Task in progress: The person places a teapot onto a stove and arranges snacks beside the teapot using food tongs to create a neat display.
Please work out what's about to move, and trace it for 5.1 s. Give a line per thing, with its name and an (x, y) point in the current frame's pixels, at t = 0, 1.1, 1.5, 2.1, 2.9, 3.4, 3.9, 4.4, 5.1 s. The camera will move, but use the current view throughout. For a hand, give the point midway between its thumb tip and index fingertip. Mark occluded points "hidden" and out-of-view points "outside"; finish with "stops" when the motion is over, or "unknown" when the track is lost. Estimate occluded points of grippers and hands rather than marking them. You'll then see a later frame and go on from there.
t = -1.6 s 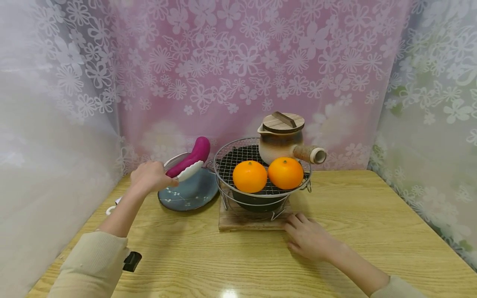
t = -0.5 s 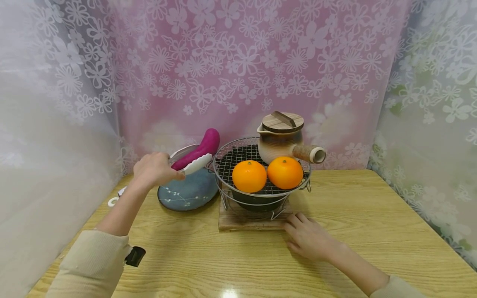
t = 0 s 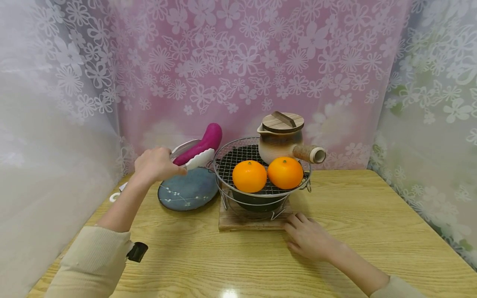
purple sweet potato: (201, 147) (218, 142) (223, 141) (230, 142) (239, 144) stops
white food tongs: (175, 166) (190, 161) (196, 160) (204, 161) (211, 163) (213, 163) (216, 164) stops
left hand: (184, 169) (200, 165) (206, 164) (214, 165) (222, 165) (224, 166) (227, 163) (231, 164) (230, 166)

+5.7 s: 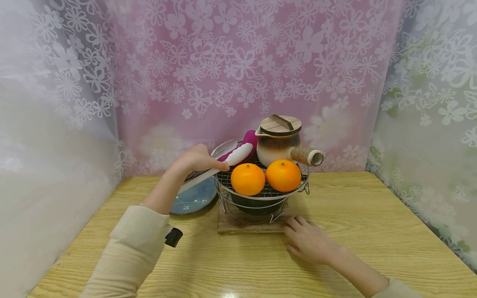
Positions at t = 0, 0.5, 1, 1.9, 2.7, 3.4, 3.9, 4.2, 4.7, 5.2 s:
white food tongs: (210, 169) (203, 165) (189, 162) (167, 170) (157, 186) (156, 198) (162, 212) (165, 214) (174, 225) (181, 231)
left hand: (225, 165) (216, 162) (207, 154) (184, 164) (169, 176) (168, 193) (174, 208) (175, 210) (183, 220) (189, 227)

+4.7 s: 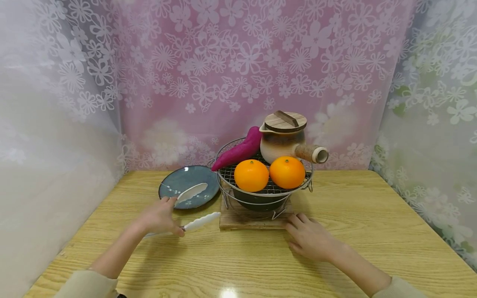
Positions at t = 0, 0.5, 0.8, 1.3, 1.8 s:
white food tongs: (177, 219) (184, 225) (185, 229) (185, 234) (186, 234)
left hand: (186, 215) (192, 222) (193, 225) (196, 230) (195, 231)

